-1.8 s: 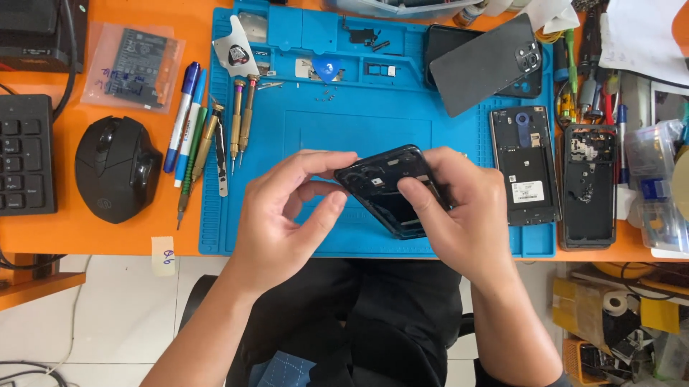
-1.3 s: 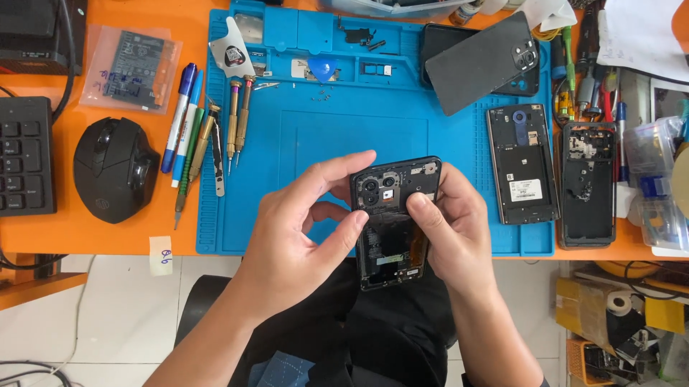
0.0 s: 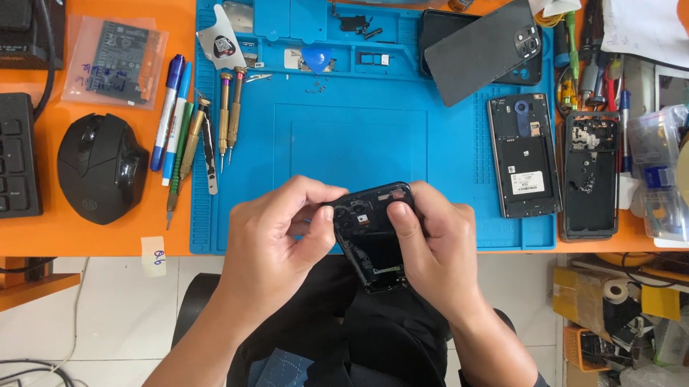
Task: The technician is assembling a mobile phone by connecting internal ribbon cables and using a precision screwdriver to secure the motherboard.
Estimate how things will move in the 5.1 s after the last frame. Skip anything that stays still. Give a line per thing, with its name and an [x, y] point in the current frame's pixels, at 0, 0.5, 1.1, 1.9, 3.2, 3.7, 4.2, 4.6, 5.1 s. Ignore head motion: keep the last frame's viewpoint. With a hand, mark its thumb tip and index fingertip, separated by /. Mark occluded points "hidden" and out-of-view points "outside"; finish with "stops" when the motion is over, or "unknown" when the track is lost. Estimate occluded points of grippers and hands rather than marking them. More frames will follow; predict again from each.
black opened smartphone: [375, 236] [376, 232] [368, 233] [364, 232] [380, 183] [376, 179] [370, 177] stops
gold precision screwdriver with black band: [191, 141] [191, 141] [191, 141] [191, 141] [196, 119] [243, 34] [272, 49] [282, 68] [297, 84]
left hand: [329, 208]/[342, 201] [347, 221]/[359, 171] [340, 218]/[352, 166] [351, 208]/[349, 166] [205, 131]/[181, 131] [257, 53]/[235, 11] [284, 55]/[253, 14] [301, 75]/[260, 27] [314, 97]/[288, 41]
right hand: [397, 201]/[420, 232] [406, 191]/[423, 225] [385, 205]/[386, 202] [375, 199]/[368, 188] [351, 164]/[338, 133] [350, 168]/[336, 128] [345, 174]/[335, 138] [343, 175]/[341, 139] [343, 175]/[342, 140]

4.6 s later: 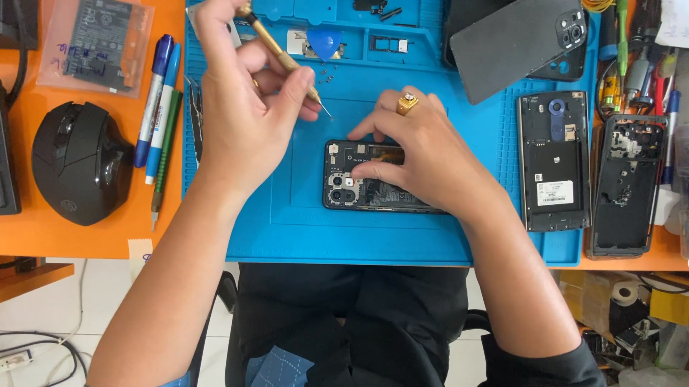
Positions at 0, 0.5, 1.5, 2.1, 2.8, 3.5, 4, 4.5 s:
gold precision screwdriver with black band: [285, 61] [300, 78] [341, 116] [340, 114] [262, 45] [322, 83] [326, 85] [326, 86]
left hand: [308, 67]/[260, 9] [323, 92]/[294, 26] [361, 130]/[377, 98] [353, 121]/[377, 86] [282, 47]/[250, 7] [341, 93]/[306, 33] [343, 96]/[313, 38] [344, 99]/[316, 40]
right hand: [352, 179]/[352, 139] [352, 179]/[352, 141] [350, 174]/[361, 153] [351, 178]/[357, 149] [359, 153]/[361, 150] [367, 165]/[362, 132] [366, 164]/[362, 134] [367, 162]/[360, 148]

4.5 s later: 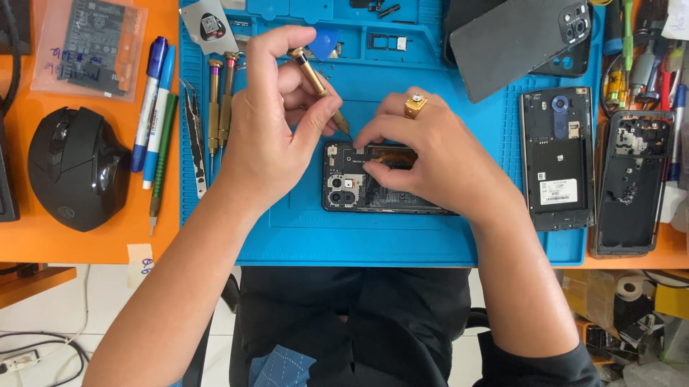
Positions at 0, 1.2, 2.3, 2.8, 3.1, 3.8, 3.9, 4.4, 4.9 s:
gold precision screwdriver with black band: [322, 90] [324, 93] [326, 98] [343, 107] [354, 114] [381, 129] [371, 122] [375, 126] hidden
left hand: [342, 100]/[312, 40] [343, 103]/[314, 42] [346, 109]/[317, 50] [369, 144]/[379, 112] [376, 139]/[401, 106] [383, 128]/[412, 98] [388, 128]/[405, 95] [389, 135]/[413, 100] [386, 141]/[417, 101]
right hand: [367, 163]/[359, 150] [364, 164]/[365, 152] [362, 167]/[361, 148] [365, 162]/[371, 148] [365, 160]/[385, 150] [365, 161]/[379, 153] stops

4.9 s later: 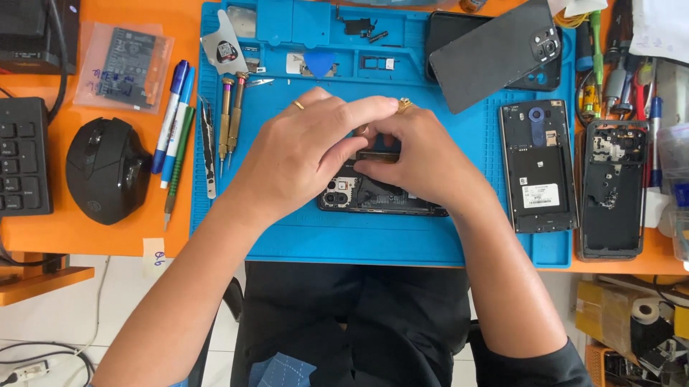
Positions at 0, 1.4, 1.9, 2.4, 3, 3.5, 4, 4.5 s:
gold precision screwdriver with black band: hidden [321, 71] [334, 89] [360, 131] [360, 126] [360, 122] [366, 130] [282, 57]
left hand: [369, 142]/[389, 104] [330, 78]/[298, 30] [348, 102]/[330, 50] [371, 139]/[378, 106] [383, 136]/[377, 109] [370, 128]/[391, 111] [381, 151]/[393, 113] [285, 52]/[271, 38]
right hand: [359, 163]/[366, 158] [359, 128]/[363, 121] [360, 140]/[359, 118] [368, 146]/[365, 154] [370, 147]/[371, 151] [366, 147]/[393, 155] [366, 152]/[372, 152] [359, 140]/[352, 142]

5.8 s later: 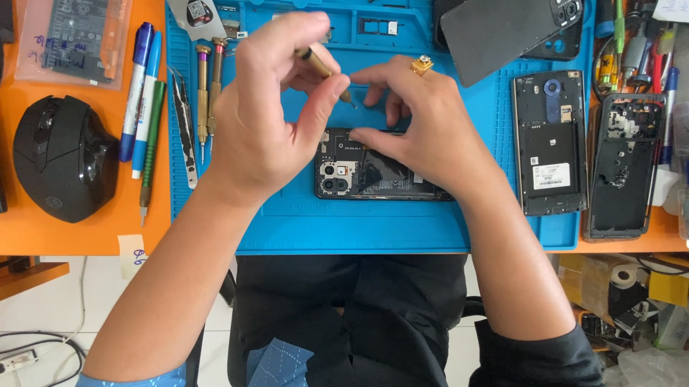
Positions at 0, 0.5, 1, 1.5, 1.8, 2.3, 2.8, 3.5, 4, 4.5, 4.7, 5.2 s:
gold precision screwdriver with black band: [326, 74] hidden hidden hidden hidden [264, 4] [278, 9] [292, 67] [302, 95] [304, 158] [302, 152] [283, 124]
left hand: [346, 86]/[322, 34] [375, 140]/[386, 118] [381, 144]/[405, 130] [386, 155]/[410, 132] [380, 160]/[410, 133] [274, 10]/outside [286, 12]/outside [318, 77]/[260, 7] [314, 110]/[272, 46] [310, 168]/[271, 124] [311, 160]/[267, 116] [296, 125]/[239, 88]
right hand: [354, 132]/[358, 94] [360, 132]/[370, 135] [364, 134]/[368, 136] [368, 131]/[368, 137] [370, 138]/[355, 136] [347, 190]/[335, 114] [355, 138]/[351, 101] [344, 118]/[356, 120] [345, 142]/[342, 111] [342, 176]/[330, 120] [347, 169]/[336, 132] [333, 157]/[347, 147]

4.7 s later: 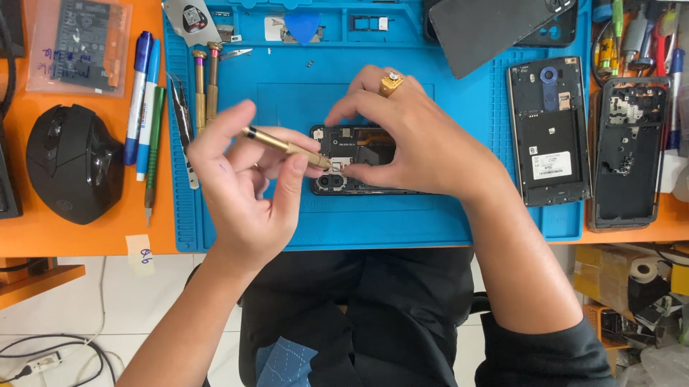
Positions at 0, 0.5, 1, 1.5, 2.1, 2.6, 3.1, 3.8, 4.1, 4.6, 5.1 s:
gold precision screwdriver with black band: [292, 149] [272, 123] [278, 129] [274, 132] [287, 141] [285, 140] [290, 140] [343, 175] hidden hidden hidden
left hand: [301, 157]/[255, 116] [285, 123]/[228, 90] [293, 135]/[239, 101] [290, 137]/[236, 105] [307, 147]/[256, 123] [305, 145]/[247, 122] [307, 146]/[255, 122] [352, 187]/[338, 169] [363, 184]/[366, 169] [363, 179]/[377, 159] [366, 181]/[366, 163]
right hand: [342, 166]/[329, 129] [326, 154]/[339, 144] [326, 157]/[345, 147] [327, 151]/[343, 146] [325, 148]/[344, 145] [325, 148]/[347, 143] [327, 163]/[344, 138] [342, 166]/[337, 122] [344, 166]/[338, 123] [349, 158]/[336, 123] [342, 169]/[335, 123]

